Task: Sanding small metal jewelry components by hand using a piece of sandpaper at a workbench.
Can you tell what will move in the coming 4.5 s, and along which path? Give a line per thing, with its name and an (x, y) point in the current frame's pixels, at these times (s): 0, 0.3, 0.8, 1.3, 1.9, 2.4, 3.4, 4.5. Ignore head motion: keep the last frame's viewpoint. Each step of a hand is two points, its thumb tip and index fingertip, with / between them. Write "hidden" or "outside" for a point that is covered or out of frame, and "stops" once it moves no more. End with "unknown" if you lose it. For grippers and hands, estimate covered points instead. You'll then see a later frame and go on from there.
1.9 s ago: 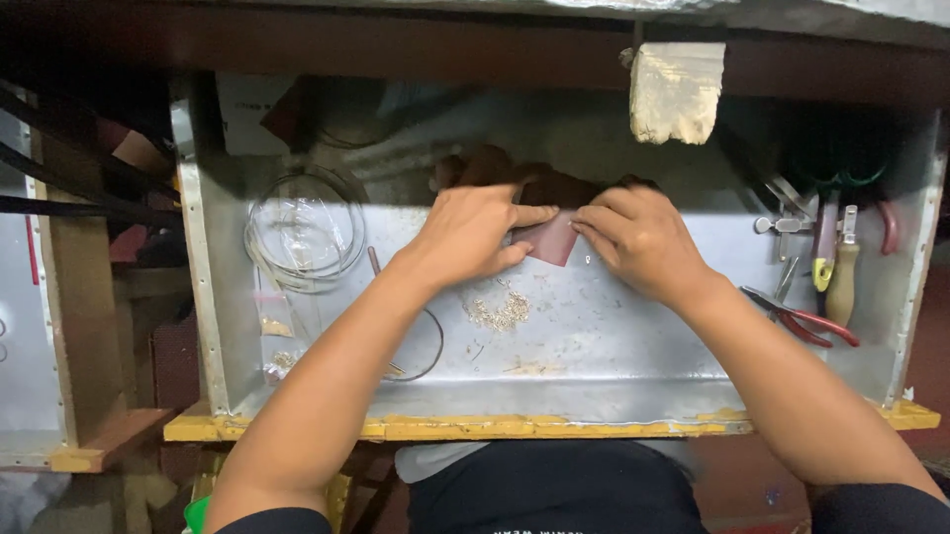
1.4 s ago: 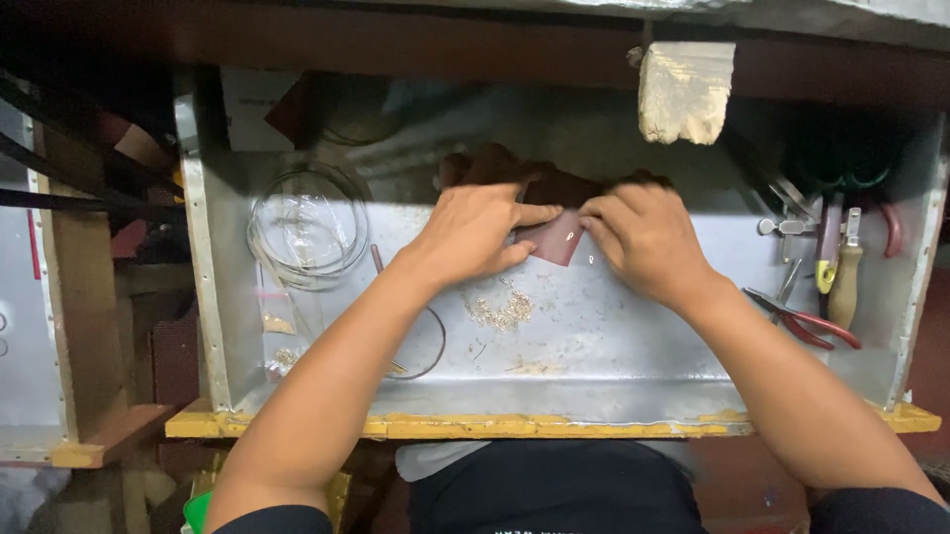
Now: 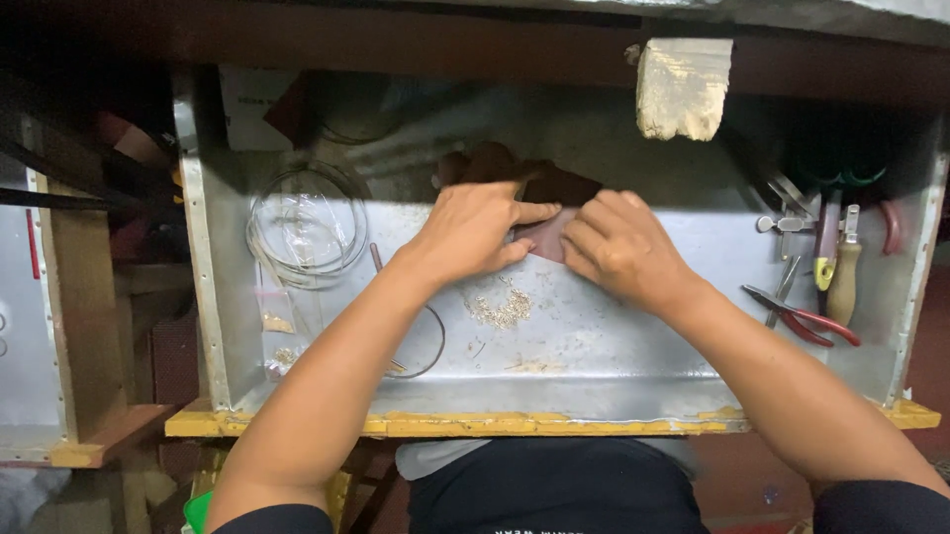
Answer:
right hand: (560, 236)/(577, 237) (582, 211)/(594, 209) (556, 255)/(565, 253) (596, 203)/(614, 204) (598, 206)/(618, 209) (550, 263)/(558, 270) (649, 198)/(651, 197) (534, 266)/(544, 262)

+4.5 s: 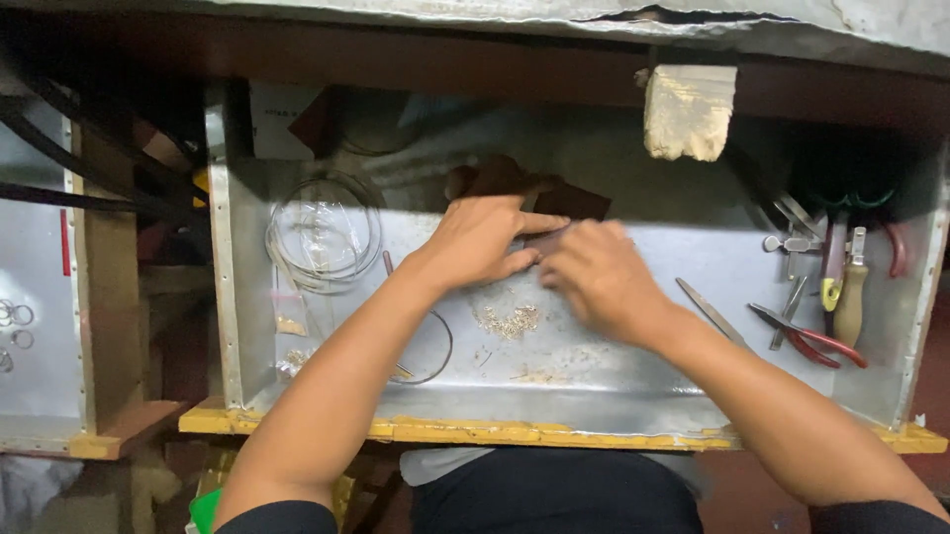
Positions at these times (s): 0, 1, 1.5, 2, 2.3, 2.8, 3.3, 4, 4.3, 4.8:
right hand: (543, 277)/(553, 273) (568, 252)/(581, 257) (580, 229)/(593, 234) (571, 256)/(586, 261) (571, 250)/(587, 259) (599, 222)/(616, 221) (565, 270)/(572, 272) (567, 278)/(579, 280) (572, 289)/(583, 291) (577, 288)/(586, 286)

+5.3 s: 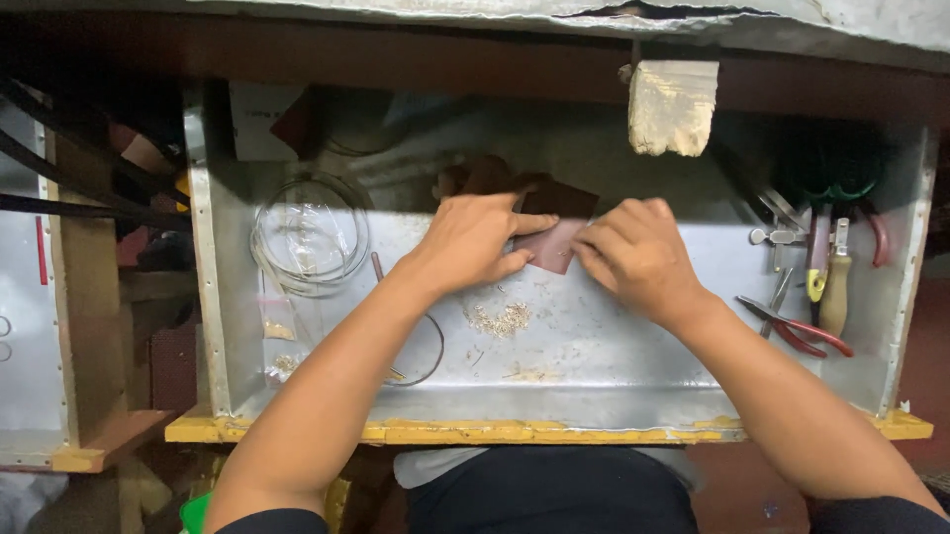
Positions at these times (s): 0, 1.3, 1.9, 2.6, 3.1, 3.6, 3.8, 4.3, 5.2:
right hand: (575, 242)/(583, 240) (570, 256)/(583, 257) (564, 251)/(576, 262) (565, 241)/(579, 245) (560, 253)/(576, 256) (592, 218)/(608, 222) (558, 265)/(568, 266) (591, 213)/(606, 214) (536, 297)/(533, 298)

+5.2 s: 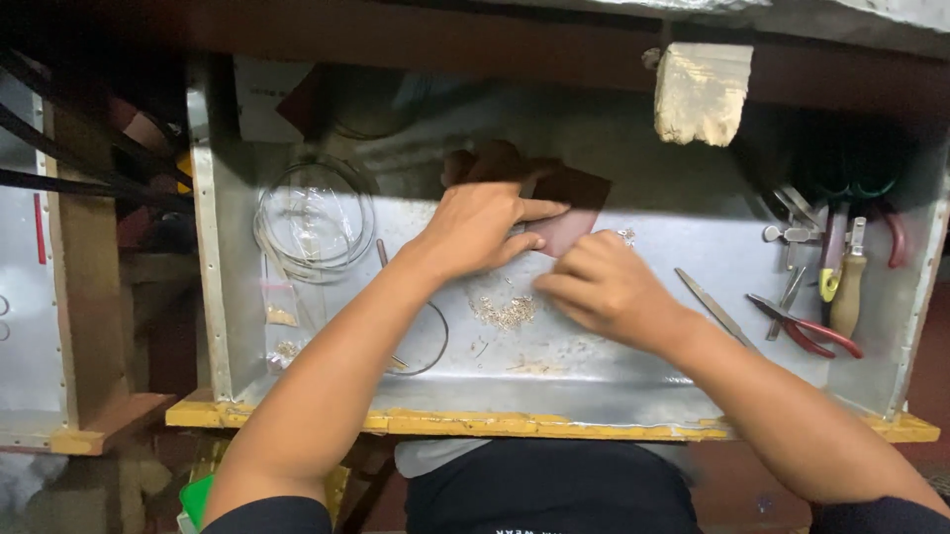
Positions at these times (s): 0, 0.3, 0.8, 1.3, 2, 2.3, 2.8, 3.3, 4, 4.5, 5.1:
small silver link: hidden hidden (550, 287) (578, 243) hidden hidden hidden hidden (562, 261) (566, 257) (572, 251)
right hand: (545, 289)/(542, 290) (521, 286)/(521, 283) (546, 285)/(564, 281) (584, 228)/(589, 236) (573, 240)/(587, 247) (576, 240)/(588, 249) (566, 255)/(580, 256) (581, 226)/(595, 224) (568, 258)/(573, 265) (571, 260)/(577, 264) (583, 247)/(593, 247)

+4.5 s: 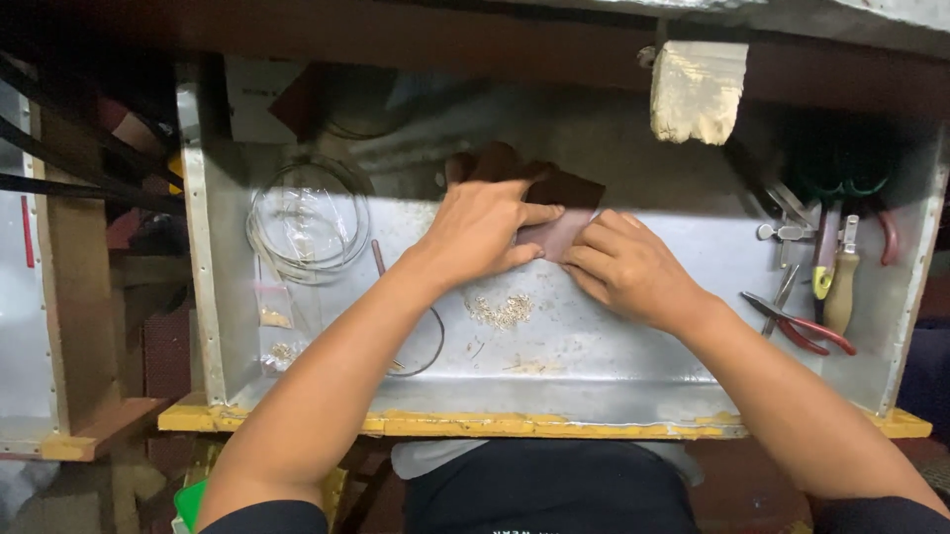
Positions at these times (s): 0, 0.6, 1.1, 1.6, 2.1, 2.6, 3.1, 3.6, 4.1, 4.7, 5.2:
right hand: (567, 259)/(573, 263) (579, 246)/(589, 246) (569, 246)/(578, 247) (556, 248)/(579, 255) (561, 243)/(581, 248) (566, 238)/(579, 232) (593, 209)/(610, 218) (563, 268)/(572, 276) (562, 281)/(571, 287) (616, 250)/(620, 238) (624, 244)/(626, 237)

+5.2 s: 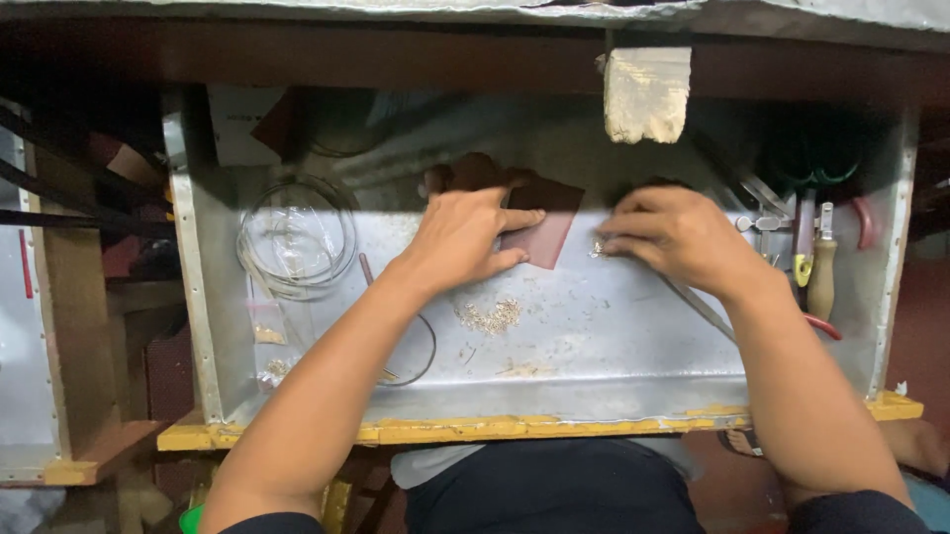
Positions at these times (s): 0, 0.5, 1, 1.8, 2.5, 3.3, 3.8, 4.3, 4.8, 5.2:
small silver link: hidden hidden hidden hidden (529, 302) (550, 246) hidden hidden hidden hidden
right hand: (606, 243)/(607, 235) (499, 319)/(501, 310) (496, 322)/(489, 324) (504, 310)/(509, 302) (533, 295)/(541, 294) (563, 234)/(571, 231) (552, 244)/(562, 242) (549, 245)/(563, 244) stops

